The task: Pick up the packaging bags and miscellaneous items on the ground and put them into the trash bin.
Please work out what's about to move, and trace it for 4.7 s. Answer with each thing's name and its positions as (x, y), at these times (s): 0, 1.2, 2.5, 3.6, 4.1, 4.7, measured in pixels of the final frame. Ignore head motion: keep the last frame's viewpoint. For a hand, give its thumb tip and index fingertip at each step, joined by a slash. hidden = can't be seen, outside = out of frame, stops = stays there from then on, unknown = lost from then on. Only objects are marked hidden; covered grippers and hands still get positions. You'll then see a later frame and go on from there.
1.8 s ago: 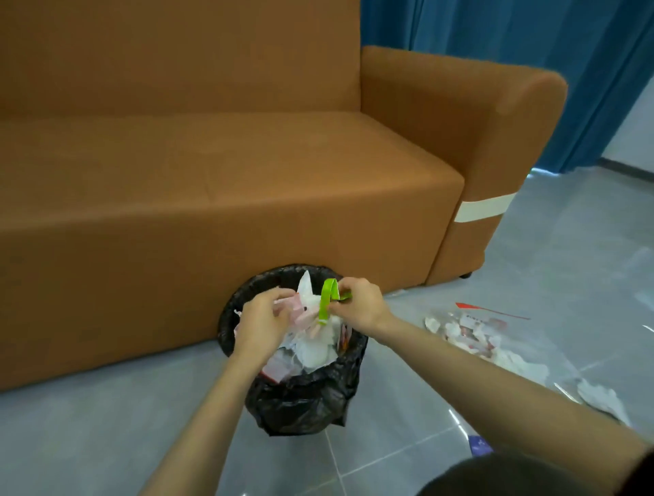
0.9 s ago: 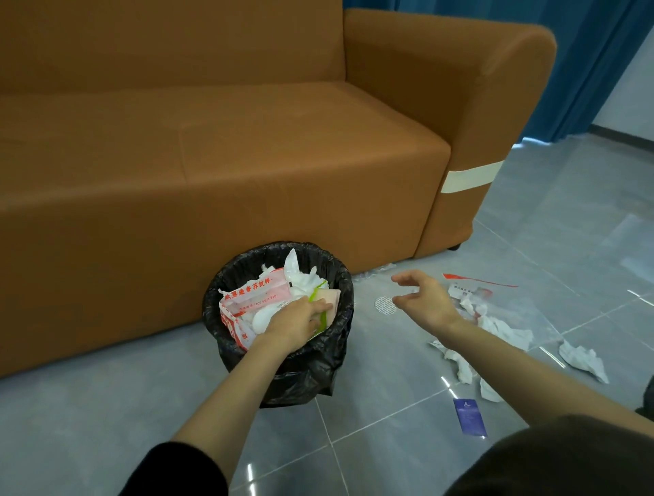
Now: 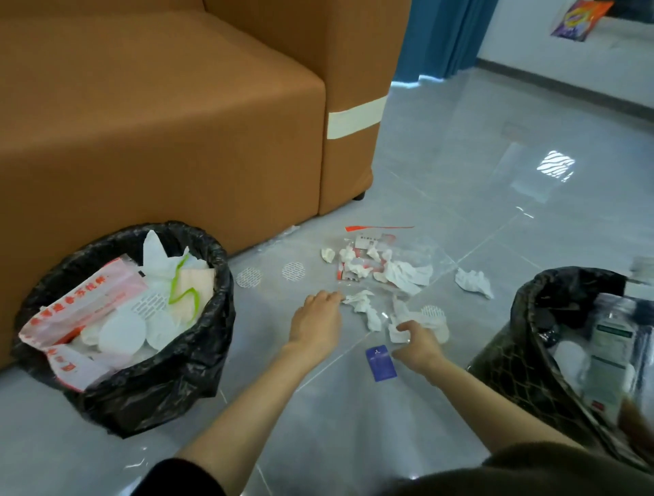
trash bin with black liner: (128, 327) (128, 327) (128, 327) (128, 327) (66, 360) (62, 366)
wide white tissue: (407, 319) (376, 346) (121, 246) hidden hidden hidden
twisted white tissue: (364, 308) (353, 333) (128, 265) hidden hidden hidden
round printed seal: (248, 277) (248, 277) (248, 277) (248, 277) (248, 277) (279, 308)
left hand: (332, 306)/(341, 290) (343, 335)/(355, 320) (129, 274)/(123, 248) (225, 295)/(227, 254) (174, 277)/(183, 268) (172, 273)/(178, 270)
right hand: (391, 352)/(396, 329) (373, 383)/(376, 350) (188, 253)/(200, 236) (296, 276)/(296, 263) (250, 298)/(243, 276) (282, 297)/(280, 286)

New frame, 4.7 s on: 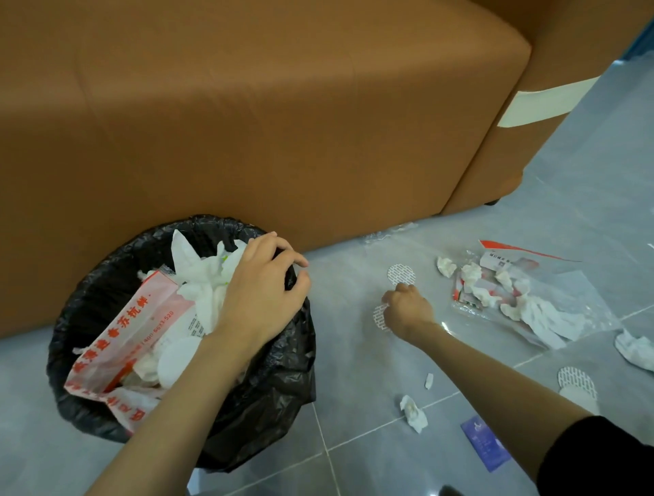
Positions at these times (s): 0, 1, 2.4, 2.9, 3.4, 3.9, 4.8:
trash bin with black liner: (182, 343) (192, 331) (339, 288) (349, 271) stops
small crumpled tissue: (413, 413) (413, 413) (413, 413) (413, 413) (413, 413) (420, 420) (425, 397)
round printed seal: (382, 317) (387, 340) (425, 236) hidden hidden hidden hidden
round printed seal: (402, 275) (402, 312) (438, 253) (406, 280) stops
white round seal pair: (577, 389) (577, 389) (577, 389) (577, 389) (577, 389) (577, 389) (510, 405)
purple card: (485, 443) (485, 443) (485, 443) (485, 443) (485, 443) (482, 446) (503, 443)
left hand: (300, 266)/(304, 262) (301, 286)/(342, 270) (380, 358)/(409, 320) (403, 356)/(434, 321) (431, 426)/(447, 391) (426, 422)/(436, 412) (434, 400)/(436, 390)
right hand: (390, 307)/(387, 292) (398, 315)/(416, 298) (448, 252)/(464, 234) (507, 305)/(509, 287) (500, 448)/(505, 417) (485, 455)/(490, 444) (507, 431)/(509, 424)

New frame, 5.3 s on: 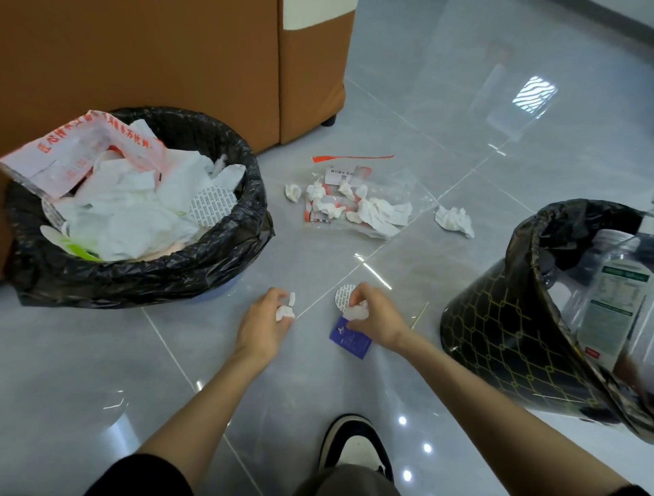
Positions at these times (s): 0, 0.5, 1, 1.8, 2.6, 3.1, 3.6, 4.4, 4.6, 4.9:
small crumpled tissue: (284, 312) (293, 302) (295, 275) (298, 209) hidden hidden hidden hidden hidden hidden
white round seal pair: (350, 302) (350, 302) (346, 308) (364, 224) (192, 179) stops
purple card: (350, 337) (347, 330) (342, 334) (335, 242) (232, 212) (160, 191) stops
thin wooden stick: (419, 315) (419, 315) (419, 315) hidden hidden hidden (367, 310) (316, 226) (235, 192) (221, 181)
left hand: (289, 316)/(286, 296) (295, 305)/(295, 282) (279, 305)/(289, 298) (298, 211)/(310, 200) (165, 158)/(168, 122) (336, 251)/(347, 226) (340, 282)/(347, 261) (260, 236)/(265, 210) (197, 226)/(194, 206) (198, 247)/(191, 218)
right hand: (353, 324)/(353, 307) (341, 318)/(355, 287) (344, 320)/(352, 302) (345, 226)/(361, 216) (281, 177)/(283, 156) (397, 321)/(400, 306) (385, 339)/(372, 317) (329, 226)/(327, 231) (242, 193)/(239, 190) (217, 181)/(218, 175)

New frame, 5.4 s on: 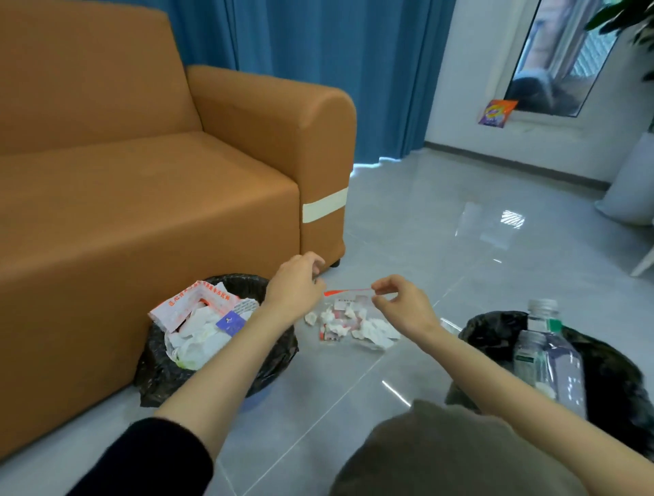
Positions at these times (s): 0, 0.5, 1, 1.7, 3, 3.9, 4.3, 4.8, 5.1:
gold-patterned bin with bottles: (557, 384) (575, 403) (595, 388) (466, 367) stops
large crumpled tissue: (378, 332) (378, 332) (378, 332) (378, 332) (367, 325) (252, 286) (252, 286) (252, 299) (253, 299)
left hand: (319, 275)/(324, 260) (426, 244)/(432, 235) (407, 274)/(410, 264) (364, 319)/(365, 308) (354, 330)/(350, 307) (249, 298)/(231, 268) (262, 302)/(260, 281) (264, 310)/(260, 297) (266, 299)/(268, 288)
right hand: (376, 294)/(373, 285) (475, 362)/(468, 330) (508, 343)/(509, 304) (421, 333)/(417, 321) (367, 330)/(376, 324) (260, 292)/(256, 284) (299, 297)/(300, 287) (339, 362)/(341, 339) (347, 360)/(341, 353)

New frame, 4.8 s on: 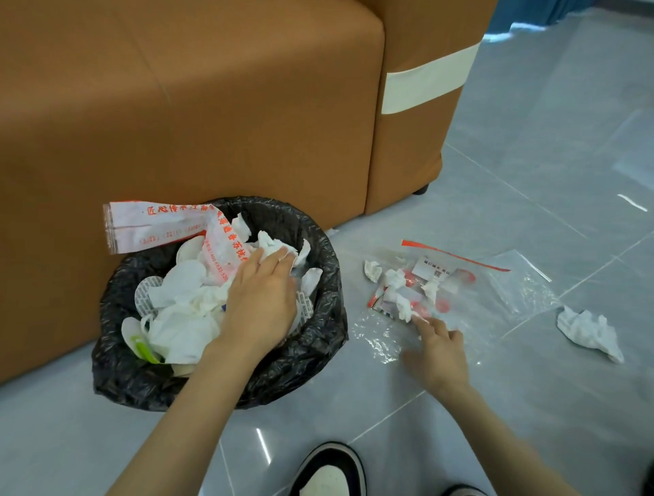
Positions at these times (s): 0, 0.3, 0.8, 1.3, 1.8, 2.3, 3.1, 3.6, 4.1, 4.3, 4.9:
bunch of tissue scraps: (406, 294) (406, 294) (406, 294) (400, 321) (407, 352) (430, 286) (274, 259) stops
small tissue ball: (373, 270) (373, 270) (373, 270) (373, 270) (373, 270) (373, 270) (373, 270) (373, 270) (373, 270) (378, 274) (394, 285)
clear bag with red header: (452, 281) (452, 281) (452, 281) (452, 281) (452, 281) (452, 281) (452, 281) (452, 281) (473, 352) (477, 350) (480, 358)
left hand: (292, 270)/(290, 244) (293, 256)/(301, 235) (395, 306)/(423, 267) (378, 322)/(395, 285) (378, 341)/(396, 330) (420, 275)/(435, 253) (208, 265)/(222, 212) (334, 230)/(354, 179) (402, 279)/(400, 255) (392, 272)/(379, 252) (394, 286)/(396, 276)
right hand: (405, 351)/(413, 314) (420, 355)/(410, 338) (438, 349)/(438, 345) (398, 346)/(407, 316) (426, 360)/(422, 352) (435, 294)/(439, 283) (266, 277)/(266, 213) (394, 279)/(392, 247) (417, 343)/(416, 309) (432, 337)/(426, 306) (444, 362)/(431, 325)

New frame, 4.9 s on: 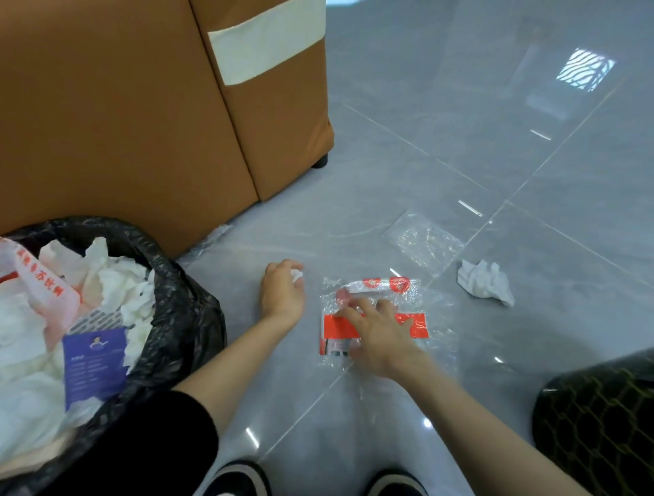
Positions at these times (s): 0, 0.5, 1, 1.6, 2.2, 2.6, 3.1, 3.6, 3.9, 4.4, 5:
small tissue ball: (296, 275) (305, 258) (120, 264) hidden hidden hidden hidden hidden hidden hidden hidden
crumpled white tissue: (485, 281) (485, 281) (485, 281) (485, 281) (460, 289) (454, 253) (140, 245) (62, 305) (76, 307) (94, 308) (94, 308)
clear bag with red header: (388, 332) (374, 347) (391, 353) (391, 353) (391, 353) (391, 353) (391, 353) (391, 353) (391, 353) (394, 357) (369, 391)
clear wrapper with red print: (368, 295) (368, 295) (368, 295) (368, 295) (368, 295) (368, 295) (368, 295) (368, 295) (368, 295) (368, 295) (356, 338)
left hand: (294, 277)/(298, 265) (311, 254)/(316, 235) (117, 268)/(125, 227) (269, 235)/(268, 191) (353, 271)/(362, 242) (339, 263)/(349, 228) (13, 300)/(42, 252) (79, 378)/(72, 301) (121, 344)/(130, 288) (258, 336)/(265, 271) (348, 375)/(353, 333)
right hand: (353, 346)/(339, 310) (373, 319)/(368, 304) (266, 302)/(261, 285) (397, 281)/(395, 259) (462, 308)/(464, 292) (463, 270)/(460, 256) (105, 273)/(79, 239) (220, 302)/(221, 271) (347, 360)/(350, 328) (367, 426)/(384, 377) (416, 425)/(389, 421)

